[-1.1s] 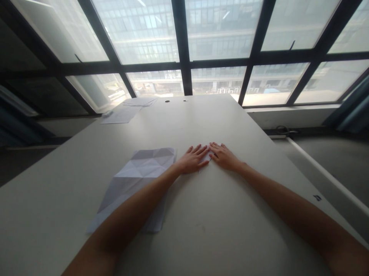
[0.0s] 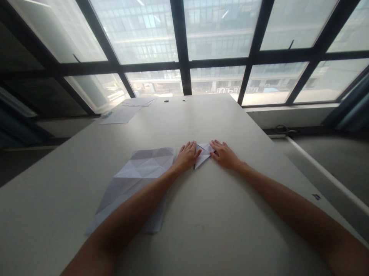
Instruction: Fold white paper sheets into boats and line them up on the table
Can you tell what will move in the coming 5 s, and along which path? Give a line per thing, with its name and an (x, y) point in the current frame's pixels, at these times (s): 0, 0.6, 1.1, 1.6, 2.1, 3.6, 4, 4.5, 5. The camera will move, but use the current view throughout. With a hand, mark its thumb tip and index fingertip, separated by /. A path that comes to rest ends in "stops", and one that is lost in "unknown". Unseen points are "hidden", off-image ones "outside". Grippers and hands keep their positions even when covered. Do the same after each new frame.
left hand: (200, 149)/(196, 142) (207, 159)/(209, 148) (203, 154)/(204, 150) (198, 151)/(201, 145) (197, 146)/(198, 139) (208, 161)/(206, 145) unknown
right hand: (211, 153)/(210, 143) (213, 151)/(212, 145) (213, 151)/(213, 147) (213, 152)/(210, 148) (214, 146)/(214, 135) (209, 157)/(204, 147) stops

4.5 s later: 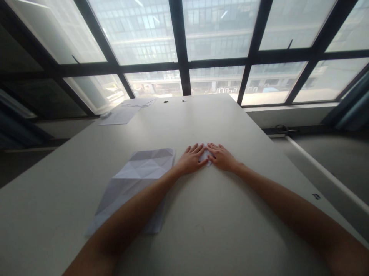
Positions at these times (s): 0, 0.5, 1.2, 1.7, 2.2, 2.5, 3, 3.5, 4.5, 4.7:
right hand: (208, 156)/(205, 146) (208, 157)/(205, 147) (208, 157)/(203, 153) (222, 145)/(218, 141) (208, 158)/(203, 151) (211, 155)/(206, 148) (218, 153)/(207, 146) (213, 150)/(211, 153) (208, 157)/(203, 148) (207, 159)/(204, 146)

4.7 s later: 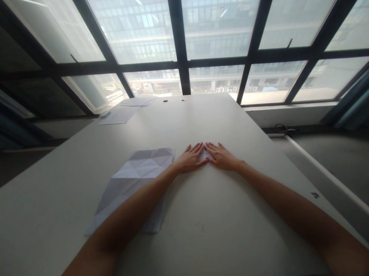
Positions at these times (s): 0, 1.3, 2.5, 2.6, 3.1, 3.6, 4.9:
left hand: (208, 161)/(206, 145) (208, 163)/(207, 148) (208, 163)/(208, 148) (208, 163)/(208, 148) (209, 162)/(214, 156) (209, 164)/(217, 152) (208, 162)/(214, 158)
right hand: (206, 158)/(203, 146) (216, 151)/(206, 140) (217, 153)/(208, 137) (217, 153)/(209, 137) (215, 143)/(209, 135) (218, 139)/(210, 135) (232, 132)/(217, 131)

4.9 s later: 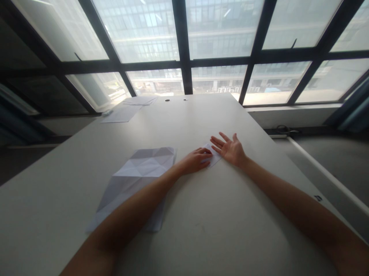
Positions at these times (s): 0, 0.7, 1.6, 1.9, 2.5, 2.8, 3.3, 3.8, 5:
folded white paper boat: (212, 155) (212, 154) (208, 155) (209, 155) (210, 149) (212, 143) (208, 144) (211, 145) (208, 149)
left hand: (209, 162)/(215, 158) (205, 164)/(217, 155) (206, 158)/(209, 155) (207, 161)/(211, 155) (206, 152)/(209, 141) (208, 150)/(205, 137) (204, 146)/(203, 135) (208, 149)/(210, 148) (210, 155)/(207, 157)
right hand: (234, 133)/(219, 132) (236, 134)/(221, 133) (211, 152)/(207, 149) (211, 153)/(209, 145) (214, 145)/(215, 139) (216, 142)/(215, 138) (211, 147)/(210, 143) (210, 148)/(210, 147) (211, 146)/(215, 148)

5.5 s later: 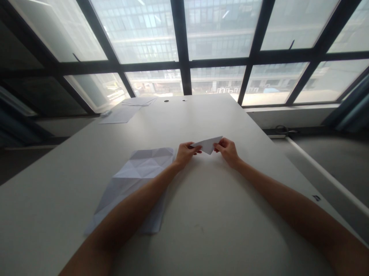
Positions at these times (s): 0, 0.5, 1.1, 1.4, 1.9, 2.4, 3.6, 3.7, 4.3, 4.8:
folded white paper boat: (208, 145) (200, 150) (209, 151) (208, 151) (206, 151) (206, 148) (209, 159) (209, 158) (206, 148) (208, 155)
left hand: (203, 146)/(201, 148) (198, 141)/(198, 146) (206, 152)/(206, 146) (212, 156)/(207, 153) (203, 151)/(204, 143) (199, 146)/(203, 144) (211, 160)/(209, 145) (211, 159)/(209, 145) (209, 152)/(206, 151) (210, 154)/(204, 159)
right hand: (213, 144)/(216, 145) (207, 153)/(208, 154) (209, 148)/(214, 150) (208, 151)/(212, 151) (208, 148)/(206, 144) (214, 148)/(208, 143) (207, 152)/(213, 156) stops

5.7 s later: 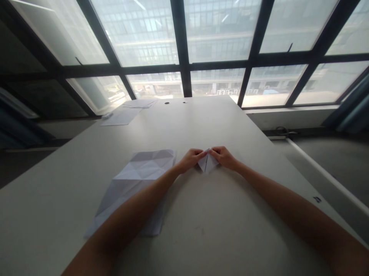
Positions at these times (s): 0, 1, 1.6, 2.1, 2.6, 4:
folded white paper boat: (208, 160) (205, 152) (202, 145) (196, 145) (204, 154) (198, 147)
left hand: (209, 152)/(203, 161) (199, 143)/(201, 146) (184, 137)/(185, 140) (193, 141)/(191, 137) (207, 152)/(205, 148) (192, 140)/(193, 140)
right hand: (208, 151)/(215, 157) (213, 145)/(215, 154) (218, 141)/(217, 145) (212, 147)/(213, 149) (206, 154)/(209, 160) (206, 157)/(208, 161)

